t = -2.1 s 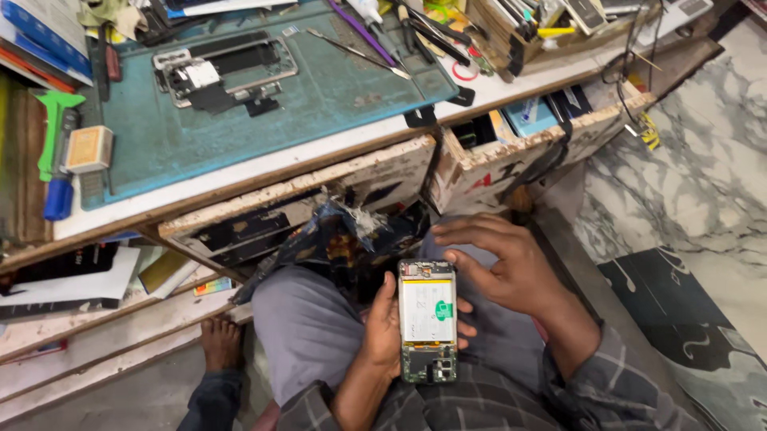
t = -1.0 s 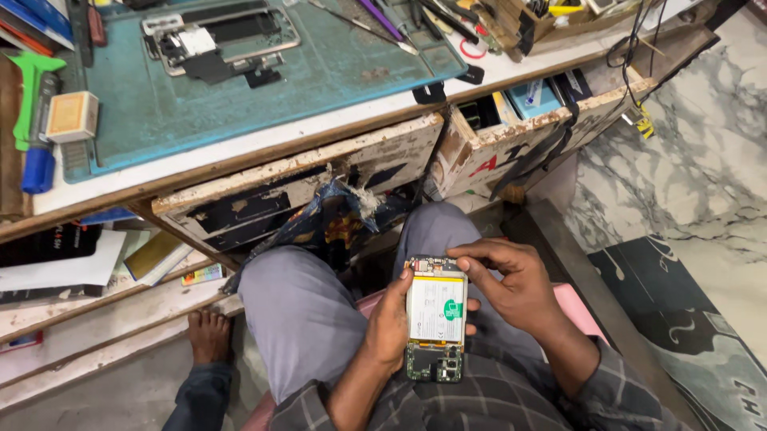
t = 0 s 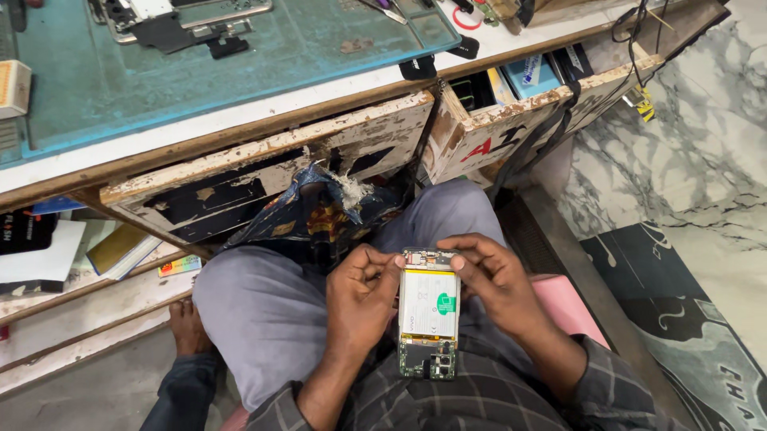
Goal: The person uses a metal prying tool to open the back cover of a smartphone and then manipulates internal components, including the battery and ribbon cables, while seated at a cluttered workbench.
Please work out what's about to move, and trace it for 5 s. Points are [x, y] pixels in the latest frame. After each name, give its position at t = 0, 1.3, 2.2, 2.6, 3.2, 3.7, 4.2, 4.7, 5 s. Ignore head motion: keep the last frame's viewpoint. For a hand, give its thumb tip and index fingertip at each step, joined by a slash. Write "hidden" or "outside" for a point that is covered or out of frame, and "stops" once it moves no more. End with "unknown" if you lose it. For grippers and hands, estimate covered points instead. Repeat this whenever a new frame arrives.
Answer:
left hand: [400, 260]/[397, 268] [392, 265]/[392, 267] [391, 265]/[394, 260] [412, 281]/[422, 264] [419, 283]/[428, 266] [420, 284]/[424, 255] [417, 285]/[426, 270] [428, 300]/[425, 248] [428, 302]/[424, 248]
right hand: [457, 261]/[443, 248] [450, 268]/[433, 253] [446, 267]/[430, 252] [446, 266]/[431, 248] [438, 264]/[425, 245] [422, 265]/[418, 254] [430, 263]/[422, 251] [424, 264]/[423, 251] [421, 266]/[425, 254]

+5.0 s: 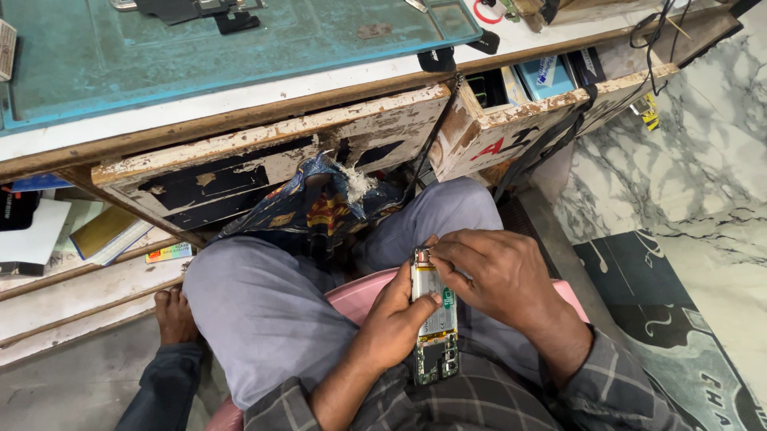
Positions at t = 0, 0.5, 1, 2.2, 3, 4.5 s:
left hand: [436, 297]/[434, 243] [437, 300]/[440, 255] [433, 296]/[436, 258] [443, 306]/[443, 266] [436, 298]/[442, 267] [428, 270]/[437, 271]
right hand: [435, 261]/[440, 249] [432, 265]/[436, 253] [431, 263]/[436, 251] [442, 277]/[448, 263] [447, 273]/[443, 260] [459, 262]/[455, 250]

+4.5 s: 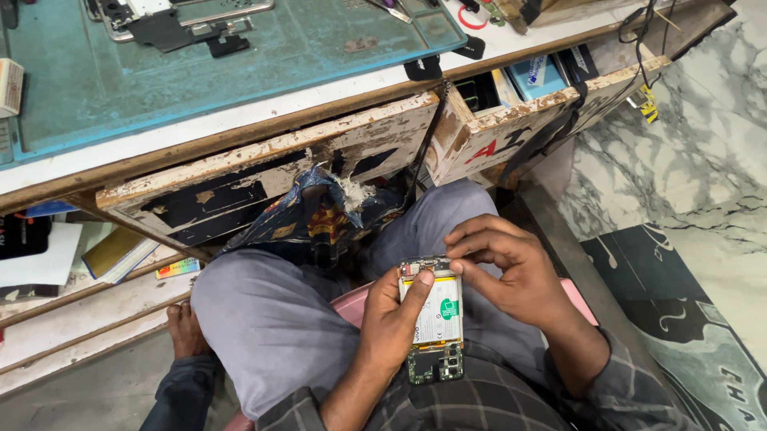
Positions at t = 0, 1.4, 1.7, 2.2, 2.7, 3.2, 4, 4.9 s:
left hand: [426, 276]/[436, 277] [430, 277]/[434, 270] [432, 279]/[434, 272] [432, 279]/[435, 269] [435, 282]/[436, 272] [439, 292]/[436, 273] [444, 295]/[441, 270] [443, 298]/[441, 274]
right hand: [454, 267]/[450, 255] [449, 267]/[435, 266] [451, 268]/[436, 267] [451, 268]/[437, 268] [443, 278]/[438, 259] [436, 282]/[439, 264] [431, 288]/[436, 273] [435, 288]/[439, 275]

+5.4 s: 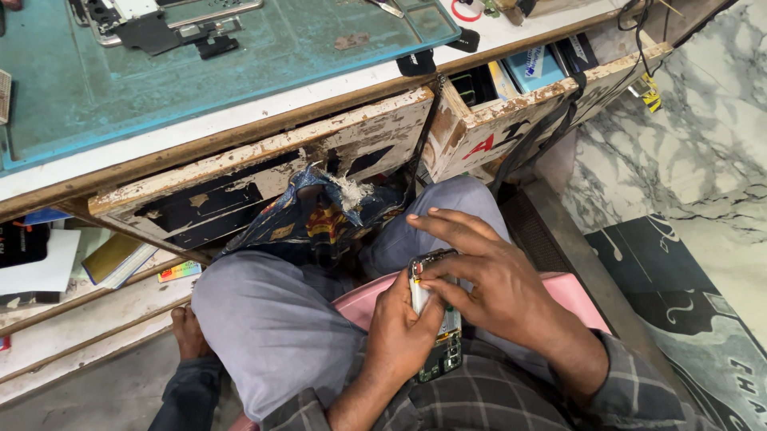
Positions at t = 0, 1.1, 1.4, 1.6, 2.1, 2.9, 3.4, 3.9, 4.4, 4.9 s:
left hand: [441, 295]/[437, 270] [442, 294]/[440, 273] [444, 293]/[443, 270] [444, 295]/[443, 272] [446, 295]/[445, 272] [441, 293]/[442, 271] [438, 294]/[440, 274] [424, 294]/[434, 272] [428, 296]/[438, 276] [416, 276]/[432, 274]
right hand: [427, 291]/[425, 273] [433, 286]/[440, 271] [434, 289]/[435, 271] [434, 287]/[438, 272] [437, 280]/[440, 267] [431, 284]/[430, 271] [434, 290]/[432, 279] [434, 291]/[428, 272] [430, 284]/[430, 273] [437, 300]/[427, 281]

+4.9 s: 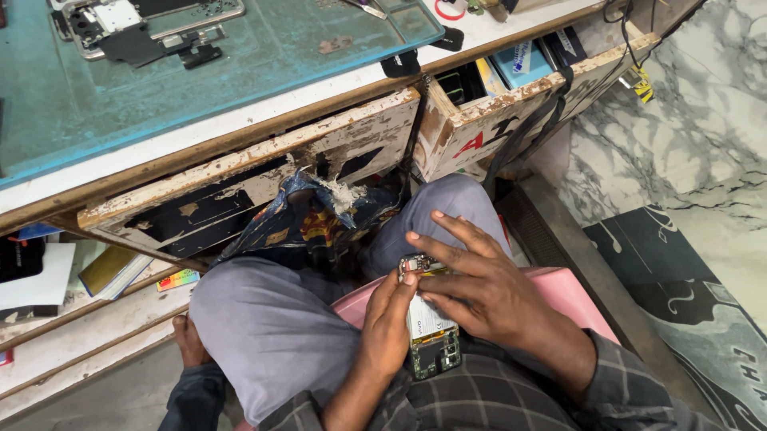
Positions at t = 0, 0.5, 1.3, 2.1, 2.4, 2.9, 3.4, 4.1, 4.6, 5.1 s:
left hand: [410, 280]/[426, 277] [395, 269]/[416, 266] [393, 270]/[413, 274] [401, 272]/[420, 268] [408, 274]/[417, 259] [412, 275]/[415, 255] [409, 274]/[412, 253] [414, 277]/[420, 258] [406, 276]/[421, 267] [403, 276]/[419, 268]
right hand: [430, 302]/[419, 285] [448, 297]/[443, 284] [422, 348]/[420, 329] [440, 287]/[440, 274] [438, 271]/[431, 251] [438, 265]/[427, 260] [429, 264]/[420, 258] [436, 264]/[438, 252] [442, 262]/[433, 245] [438, 265]/[430, 245]

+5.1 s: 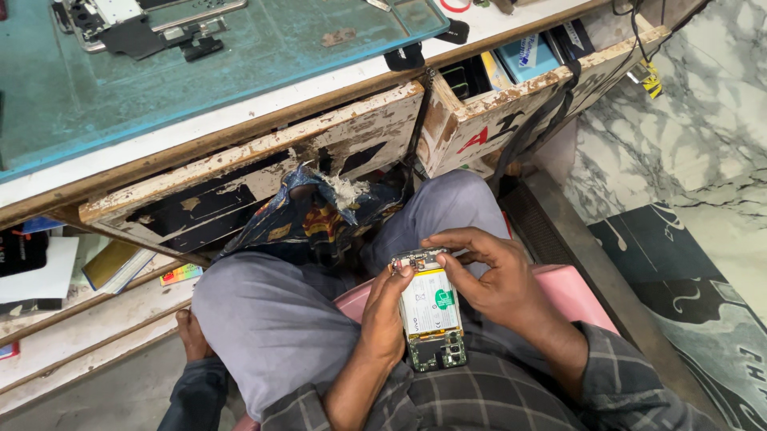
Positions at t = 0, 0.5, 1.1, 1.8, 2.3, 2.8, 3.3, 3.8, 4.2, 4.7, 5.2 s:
opened smartphone with exposed battery: [429, 310] [428, 309] [424, 303] [421, 301] [418, 299] [416, 300] [415, 304] [416, 304] [416, 305] [416, 313] [418, 314]
slim metal tweezers: hidden hidden hidden hidden hidden hidden hidden [538, 136] [517, 196] [476, 239] [479, 242]
left hand: [405, 270]/[422, 262] [407, 272]/[423, 258] [402, 264]/[424, 241] [397, 261]/[422, 244] [394, 261]/[420, 243] [392, 261]/[415, 240] [392, 265]/[414, 240] [390, 265]/[421, 248] [392, 266]/[425, 251] [398, 274]/[431, 259] [406, 274]/[433, 261]
right hand: [441, 259]/[433, 239] [439, 259]/[431, 239] [448, 116]/[440, 97] outside outside outside outside [557, 103]/[530, 85] [500, 203]/[484, 192] [459, 250]/[455, 236] [454, 257]/[453, 248]

